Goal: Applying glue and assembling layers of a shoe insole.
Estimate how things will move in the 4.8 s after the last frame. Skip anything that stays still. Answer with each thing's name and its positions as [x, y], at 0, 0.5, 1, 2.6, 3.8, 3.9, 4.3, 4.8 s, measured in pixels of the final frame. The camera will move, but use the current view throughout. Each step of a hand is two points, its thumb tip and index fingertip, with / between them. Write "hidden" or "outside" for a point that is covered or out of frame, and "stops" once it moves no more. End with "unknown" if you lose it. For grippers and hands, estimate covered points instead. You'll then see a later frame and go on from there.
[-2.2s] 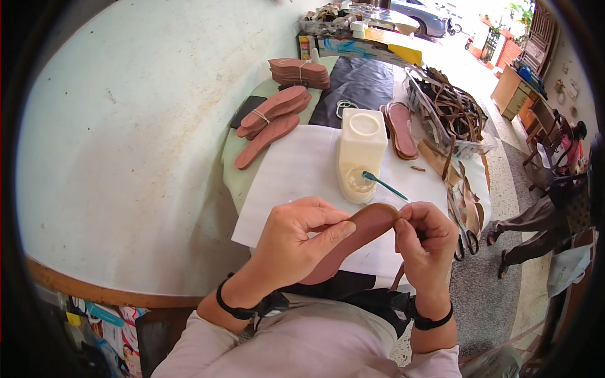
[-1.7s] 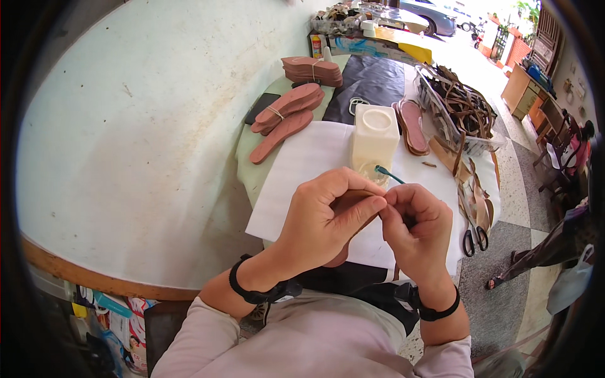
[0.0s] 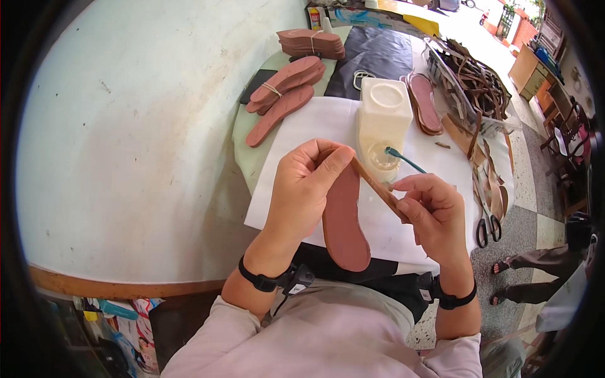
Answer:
reddish-brown insole: [343, 208] [351, 213] [355, 213] [363, 208] [345, 206] [345, 207] [341, 203] [340, 202]
tan leather edging strip: [378, 187] [376, 191] [373, 200] [379, 206] [370, 206] stops
left hand: [344, 151]/[347, 155] [348, 147]/[353, 153] [348, 144]/[354, 152] [382, 183]/[372, 157] [348, 159]/[345, 145] [348, 159]/[344, 143] [339, 154]/[335, 141] [332, 153]/[328, 139]
right hand: [399, 203]/[396, 192] [389, 214]/[384, 203] [382, 216]/[377, 205] [381, 212]/[378, 208] [388, 213]/[387, 211] [389, 213]/[388, 213] [392, 217]/[390, 220] [392, 227]/[393, 230]

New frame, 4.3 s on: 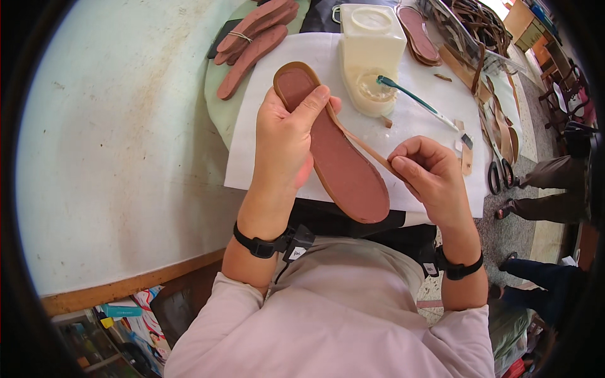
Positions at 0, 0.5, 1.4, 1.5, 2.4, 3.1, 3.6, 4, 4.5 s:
reddish-brown insole: [331, 146] [330, 146] [340, 144] [343, 145] [360, 156] [360, 155] [354, 147] stops
tan leather edging strip: [367, 148] [362, 148] [375, 154] [377, 159] [385, 159] [387, 169] [390, 175] [390, 176] [403, 187]
left hand: [320, 87]/[315, 73] [312, 87]/[307, 74] [338, 89]/[326, 69] [342, 91]/[333, 70] [370, 104]/[361, 86] [370, 105]/[364, 80] [360, 99]/[355, 75] [358, 99]/[351, 75] [366, 100]/[357, 75]
right hand: [395, 160]/[392, 163] [396, 171]/[397, 175] [401, 171]/[393, 153] [399, 171]/[389, 157] [390, 150]/[389, 151] [396, 159]/[387, 165] [400, 165]/[395, 187] [397, 162]/[388, 178] [399, 160]/[394, 165]

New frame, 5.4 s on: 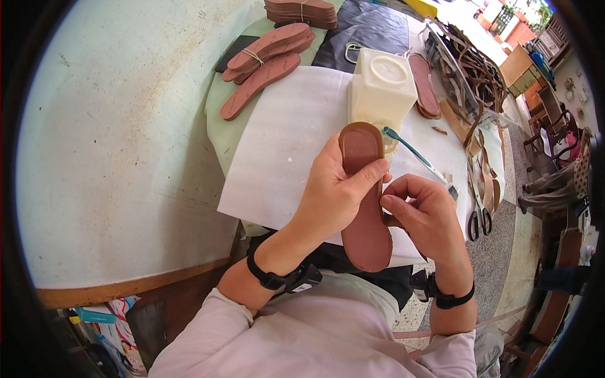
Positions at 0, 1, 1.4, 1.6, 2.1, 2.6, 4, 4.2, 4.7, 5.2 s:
reddish-brown insole: [366, 200] [367, 175] [351, 173] [351, 172] [345, 173] [340, 174] [358, 167] [364, 171] stops
tan leather edging strip: [389, 217] [387, 201] [388, 202] [389, 205] [381, 205] [388, 214] [411, 211] [417, 212] [423, 214] [427, 215]
left hand: [383, 162]/[377, 140] [389, 178]/[381, 150] [375, 164]/[365, 134] [376, 163]/[367, 135] [362, 152]/[353, 127] [348, 139]/[335, 116] [364, 131]/[350, 113] [362, 131]/[347, 114] [361, 136]/[344, 118] [360, 139]/[337, 116]
right hand: [385, 198]/[382, 199] [384, 202]/[386, 198] [407, 198]/[398, 200] [411, 203]/[404, 204] [402, 220]/[399, 221] [401, 230]/[401, 228] [417, 219]/[416, 221] [424, 221]/[422, 222] [432, 223]/[423, 222] [433, 222]/[422, 227]

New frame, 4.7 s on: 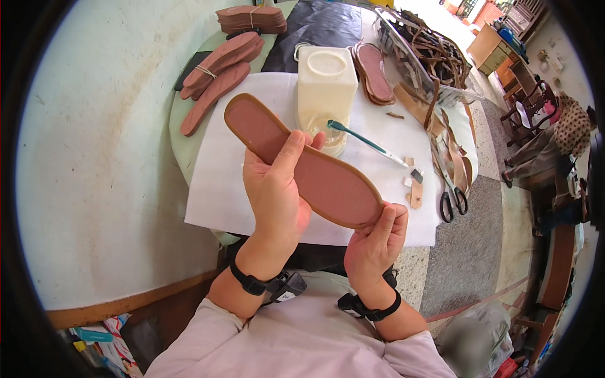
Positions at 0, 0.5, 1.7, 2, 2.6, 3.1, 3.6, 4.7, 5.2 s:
reddish-brown insole: [308, 168] [308, 167] [324, 175] [333, 185] [323, 197] [312, 193] [373, 162] [370, 176] [368, 198]
tan leather edging strip: [381, 201] [384, 202] [363, 212] [353, 190] [342, 193] [331, 188] [393, 164] [388, 185] [380, 209]
left hand: [295, 133]/[282, 118] [293, 136]/[275, 117] [342, 173]/[329, 140] [353, 189]/[341, 156] [351, 203]/[333, 160] [344, 200]/[323, 149] [358, 238]/[328, 148] [344, 236]/[341, 165] [334, 252]/[339, 188]
right hand: [391, 209]/[382, 210] [392, 208]/[381, 215] [364, 224]/[371, 234] [354, 220]/[367, 231] [340, 225]/[347, 232] [329, 221]/[331, 222] [379, 186]/[361, 197] [368, 198]/[357, 192] [416, 179]/[397, 171]

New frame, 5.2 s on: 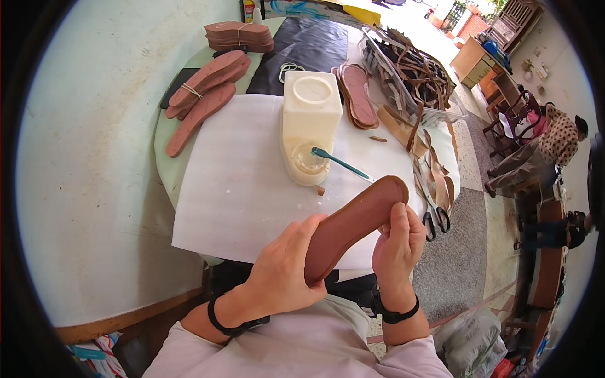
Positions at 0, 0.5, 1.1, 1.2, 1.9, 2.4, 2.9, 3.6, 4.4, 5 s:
reddish-brown insole: [352, 225] [353, 241] [359, 258] [359, 257] [310, 193] [303, 197] [338, 233] [304, 205] [292, 186] [319, 199]
tan leather edging strip: [364, 235] [361, 254] [364, 272] [364, 271] [337, 181] [336, 191] [366, 213] [330, 198] [316, 188] [339, 202]
left hand: [320, 276]/[324, 216] [307, 280]/[326, 227] [303, 288]/[338, 237] [303, 288]/[338, 237] [319, 241]/[325, 217] [312, 237]/[320, 238] [333, 270]/[340, 267] [311, 247]/[317, 246] [286, 223]/[293, 215] [295, 231]/[299, 226]
right hand: [399, 206]/[381, 198] [408, 200]/[390, 216] [399, 226]/[403, 249] [399, 226]/[404, 250] [392, 233]/[365, 233] [347, 253]/[334, 254] [362, 237]/[351, 245] [329, 257]/[349, 197] [331, 248]/[313, 252] [336, 248]/[329, 257]

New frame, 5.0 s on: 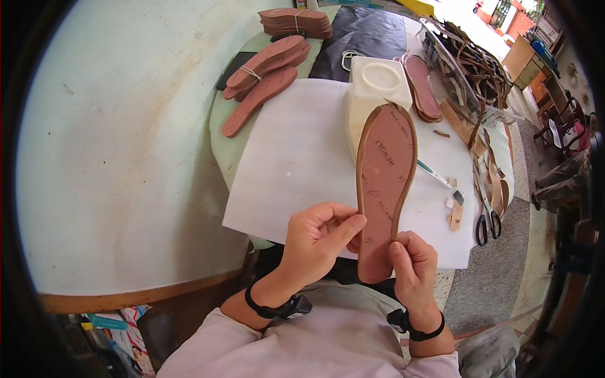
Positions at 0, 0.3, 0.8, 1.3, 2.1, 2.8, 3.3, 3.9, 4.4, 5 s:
reddish-brown insole: [384, 189] [386, 192] [389, 181] [386, 177] [379, 181] [402, 164] [426, 163] [403, 168] [344, 199] [358, 215]
tan leather edging strip: [404, 194] [407, 198] [412, 189] [407, 185] [403, 187] [426, 172] [445, 169] [423, 176] [368, 201] [384, 212]
left hand: [358, 220]/[362, 215] [367, 223]/[369, 223] [368, 233]/[367, 227] [364, 241]/[362, 237] [361, 214]/[357, 217] [373, 250]/[370, 246] [375, 234]/[377, 232] [364, 251]/[366, 242] [339, 200]/[344, 201] [361, 222]/[359, 226]
right hand: [394, 242]/[386, 251] [394, 235]/[388, 242] [395, 232]/[386, 235] [390, 224]/[383, 231] [384, 229]/[378, 233] [403, 213]/[396, 221] [426, 194]/[415, 211] [393, 218]/[387, 224] [352, 247]/[354, 256] [375, 235]/[371, 247]

